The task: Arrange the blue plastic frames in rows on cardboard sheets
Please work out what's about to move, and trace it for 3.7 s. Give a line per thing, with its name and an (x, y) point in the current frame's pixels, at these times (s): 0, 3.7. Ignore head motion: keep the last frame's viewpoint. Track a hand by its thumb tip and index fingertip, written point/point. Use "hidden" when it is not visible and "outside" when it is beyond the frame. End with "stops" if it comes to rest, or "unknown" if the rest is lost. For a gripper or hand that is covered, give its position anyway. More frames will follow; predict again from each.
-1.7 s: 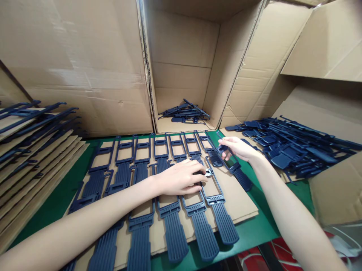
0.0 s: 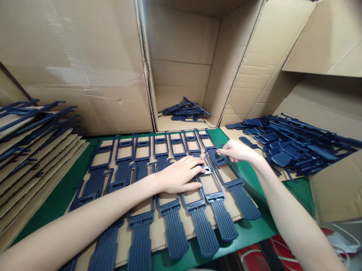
blue plastic frame: (233, 183) (235, 203)
blue plastic frame: (214, 196) (216, 209)
right hand: (215, 151)/(230, 160) (248, 215)/(244, 198)

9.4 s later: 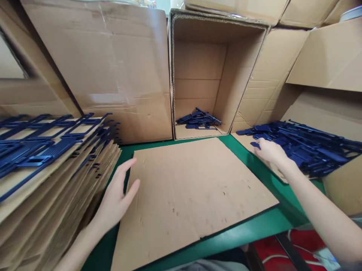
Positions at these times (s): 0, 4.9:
right hand: (254, 147)/(256, 144) (289, 134)/(293, 134)

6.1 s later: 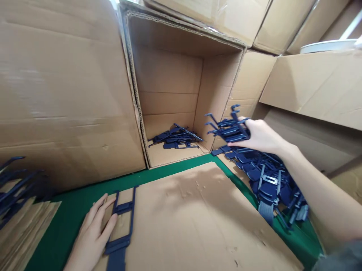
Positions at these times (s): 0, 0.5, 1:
bunch of blue plastic frames: (229, 128) (172, 147) (175, 145)
right hand: (228, 144)/(229, 127) (178, 156)/(170, 148) (243, 172)/(235, 155)

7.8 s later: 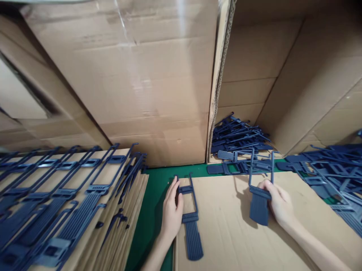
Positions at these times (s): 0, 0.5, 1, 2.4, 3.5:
blue plastic frame: (190, 215) (190, 215) (190, 215) (199, 219) (195, 216)
blue plastic frame: (260, 192) (255, 196) (265, 186) (229, 182) (228, 177)
left hand: (179, 193)/(181, 180) (180, 197)/(184, 185) (180, 201)/(177, 186) (187, 214)/(184, 197) (186, 213)/(185, 194)
right hand: (263, 181)/(261, 192) (254, 186)/(257, 195) (265, 173)/(263, 177) (202, 214)/(213, 227) (222, 189)/(231, 168)

